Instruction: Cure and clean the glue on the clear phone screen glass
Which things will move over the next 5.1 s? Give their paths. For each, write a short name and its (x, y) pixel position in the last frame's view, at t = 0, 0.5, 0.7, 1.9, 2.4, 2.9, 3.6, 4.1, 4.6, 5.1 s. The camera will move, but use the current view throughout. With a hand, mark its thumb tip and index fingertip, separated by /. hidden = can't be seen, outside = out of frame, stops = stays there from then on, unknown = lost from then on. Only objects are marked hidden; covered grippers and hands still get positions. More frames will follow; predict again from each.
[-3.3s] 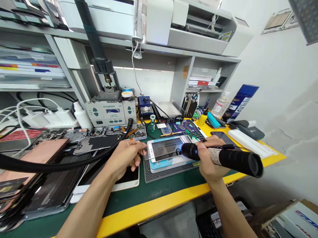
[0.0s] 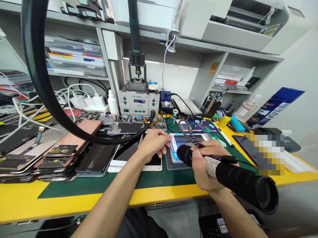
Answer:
black UV flashlight: (218, 172) (215, 172) (214, 174) (216, 175) (223, 173) (229, 171) (231, 170) (232, 170) (231, 170) (239, 173)

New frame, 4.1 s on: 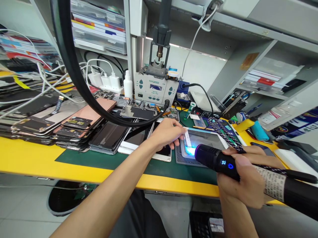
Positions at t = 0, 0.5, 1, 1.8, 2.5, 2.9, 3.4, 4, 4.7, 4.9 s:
black UV flashlight: (261, 180) (260, 180) (273, 185) (303, 198) (297, 192) (300, 187) (274, 180) (270, 174) (297, 168) (296, 167)
clear phone screen glass: (200, 141) (200, 141) (200, 141) (203, 121) (207, 103) (208, 105) (207, 104) (196, 106) (204, 102) (203, 102)
left hand: (187, 131)/(184, 132) (188, 132)/(184, 132) (190, 131)/(184, 132) (189, 120)/(187, 119) (198, 122)/(191, 114) (200, 126)/(192, 121) (196, 126)/(192, 123) (189, 125)/(188, 120) (188, 121)/(190, 119) (189, 121)/(188, 118)

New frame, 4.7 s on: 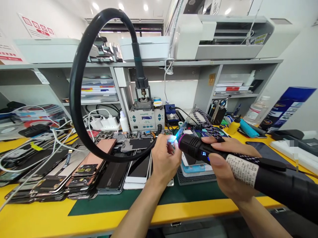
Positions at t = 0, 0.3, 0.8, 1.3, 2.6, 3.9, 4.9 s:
black UV flashlight: (241, 169) (240, 169) (270, 116) (252, 117) (266, 125) (266, 125) (279, 136)
clear phone screen glass: (183, 126) (182, 125) (185, 123) (187, 132) (189, 144) (192, 147) (192, 147)
left hand: (176, 144)/(176, 142) (177, 143)/(175, 142) (183, 140)/(176, 141) (190, 148)/(180, 137) (189, 152)/(183, 150) (192, 153)/(187, 154) (191, 154)/(187, 155)
right hand: (205, 153)/(213, 147) (204, 152)/(212, 147) (248, 101)/(247, 108) (244, 103)/(236, 112) (250, 109)/(243, 119) (268, 107)/(252, 117) (276, 123)/(262, 128)

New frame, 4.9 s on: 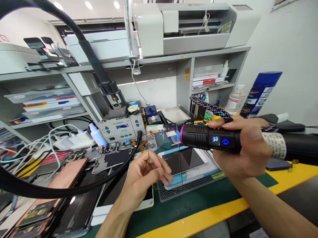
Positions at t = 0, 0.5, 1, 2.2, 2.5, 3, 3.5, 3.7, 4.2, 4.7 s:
black UV flashlight: (248, 141) (245, 138) (242, 136) (241, 131) (238, 130) (240, 126) (234, 124) (222, 124) (220, 123) (217, 122)
clear phone screen glass: (165, 159) (163, 157) (164, 157) (165, 159) (163, 159) (164, 159) (164, 160) (157, 162) (152, 154) (151, 157)
left hand: (164, 168)/(160, 170) (165, 166)/(158, 169) (165, 166)/(159, 171) (165, 167)/(159, 170) (165, 166)/(159, 169) (164, 167)/(159, 171) (163, 167)/(160, 170) (160, 162)/(158, 167) (151, 156)/(148, 146) (150, 150)/(147, 147)

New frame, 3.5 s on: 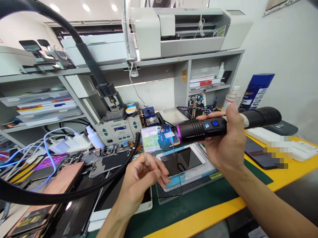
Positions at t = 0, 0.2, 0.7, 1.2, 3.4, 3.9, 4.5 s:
black UV flashlight: (229, 124) (217, 125) (215, 124) (212, 123) hidden (222, 138) (221, 136)
clear phone screen glass: (161, 162) (155, 163) (150, 156) (149, 159) (156, 174) (157, 176) (156, 178)
left hand: (161, 169)/(157, 172) (158, 164)/(156, 169) (149, 158)/(146, 148) (148, 151)/(145, 149) (160, 163)/(158, 174) (160, 164)/(160, 173) (159, 163)/(155, 171)
right hand: (232, 103)/(209, 118) (219, 106)/(202, 120) (213, 105)/(199, 119) (210, 107)/(198, 121) unknown

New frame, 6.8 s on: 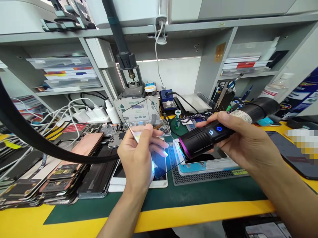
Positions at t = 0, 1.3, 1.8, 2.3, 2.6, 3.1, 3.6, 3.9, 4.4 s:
black UV flashlight: (229, 128) (238, 141) (239, 140) (240, 139) (259, 123) (288, 117) (274, 120) (270, 120) (270, 112)
clear phone screen glass: (152, 138) (152, 140) (153, 140) (154, 139) (169, 146) (182, 151) (180, 150) (181, 149) (175, 138)
left hand: (155, 126)/(151, 133) (154, 125)/(154, 133) (153, 125)/(154, 133) (158, 127)/(155, 133) (174, 131)/(171, 139) (190, 140)/(183, 149) (187, 141)/(183, 149) (187, 141)/(183, 148) (182, 136)/(178, 144)
right hand: (220, 113)/(211, 119) (212, 133)/(210, 134) (213, 134)/(210, 133) (213, 130)/(211, 131) (234, 114)/(234, 116) (258, 103)/(257, 109) (256, 104)/(266, 107) (254, 106)/(263, 111) (254, 95)/(241, 104)

